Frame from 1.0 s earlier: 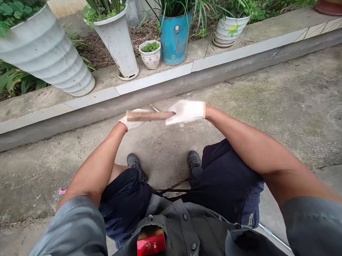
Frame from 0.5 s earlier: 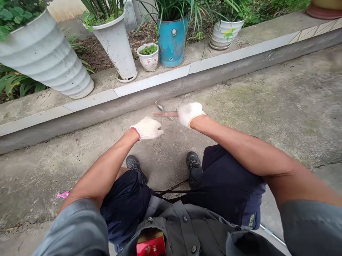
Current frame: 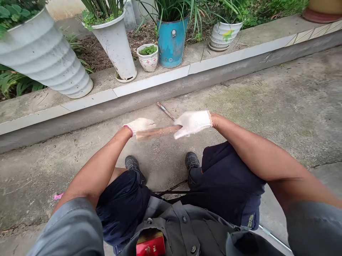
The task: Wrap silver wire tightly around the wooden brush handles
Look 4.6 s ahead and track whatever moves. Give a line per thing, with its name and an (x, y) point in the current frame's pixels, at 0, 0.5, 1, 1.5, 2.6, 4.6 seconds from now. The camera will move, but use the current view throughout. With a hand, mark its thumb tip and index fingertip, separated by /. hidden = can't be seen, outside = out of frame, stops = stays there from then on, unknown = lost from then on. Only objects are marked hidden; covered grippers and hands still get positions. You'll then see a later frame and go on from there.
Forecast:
thick wooden brush handle bundle: (168, 131) (181, 120) (178, 154) (189, 139) (179, 161) (184, 132)
silver wire: (165, 125) (168, 128) (171, 146) (181, 147) hidden (170, 140)
left hand: (156, 126)/(152, 131) (166, 139)/(158, 144) (167, 141)/(163, 145) (177, 159)/(170, 160) (169, 148)/(163, 151) (168, 150)/(161, 152)
right hand: (174, 138)/(184, 135) (188, 127)/(188, 125) (185, 161)/(194, 156) (194, 147)/(198, 144) (187, 173)/(192, 168) (188, 140)/(192, 137)

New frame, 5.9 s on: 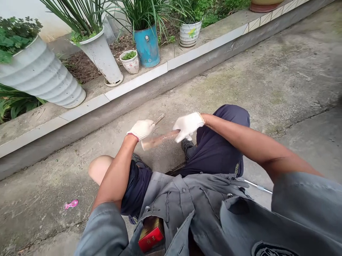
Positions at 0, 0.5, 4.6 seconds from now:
thick wooden brush handle bundle: (168, 137) (171, 116) (161, 112)
silver wire: hidden (163, 124) (155, 117)
left hand: (154, 125)/(152, 130) (163, 133)/(158, 138) (154, 123)/(149, 129)
right hand: (176, 144)/(180, 139) (174, 124)/(180, 121) (166, 118)/(168, 115)

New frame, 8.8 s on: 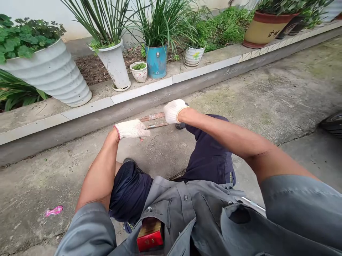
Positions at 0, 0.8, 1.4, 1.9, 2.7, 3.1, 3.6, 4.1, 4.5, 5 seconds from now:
thick wooden brush handle bundle: (159, 115) (170, 127) (165, 102) (167, 108) (170, 116) (171, 135) (169, 118) (169, 117) (166, 118) (169, 134)
silver wire: (150, 124) (161, 123) (164, 120) (167, 117) (163, 121) (158, 134) (161, 123) hidden hidden hidden
left hand: (150, 133)/(142, 140) (156, 120)/(149, 126) (157, 116)/(153, 123) (167, 125)/(161, 130) (163, 127)/(158, 134) (157, 124)/(154, 129) (161, 127)/(156, 132) (161, 122)/(161, 124) (162, 127)/(164, 128) (159, 125)/(158, 129)
right hand: (168, 119)/(169, 116) (180, 125)/(179, 125) (169, 110)/(171, 109) unknown

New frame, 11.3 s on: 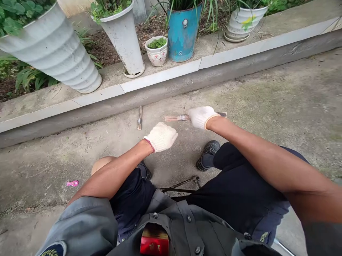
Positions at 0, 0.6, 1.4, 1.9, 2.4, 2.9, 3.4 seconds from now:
thick wooden brush handle bundle: hidden hidden (189, 143) (190, 139) (190, 134) (191, 97) (187, 106)
silver wire: (178, 124) (177, 137) (180, 136) (181, 123) (178, 124) (179, 106) (176, 112)
left hand: (175, 135)/(168, 137) (168, 131)/(163, 133) (177, 130)/(171, 133) (178, 132)/(172, 136) (171, 114)/(167, 119) (172, 118)/(168, 124) (169, 116)/(164, 123)

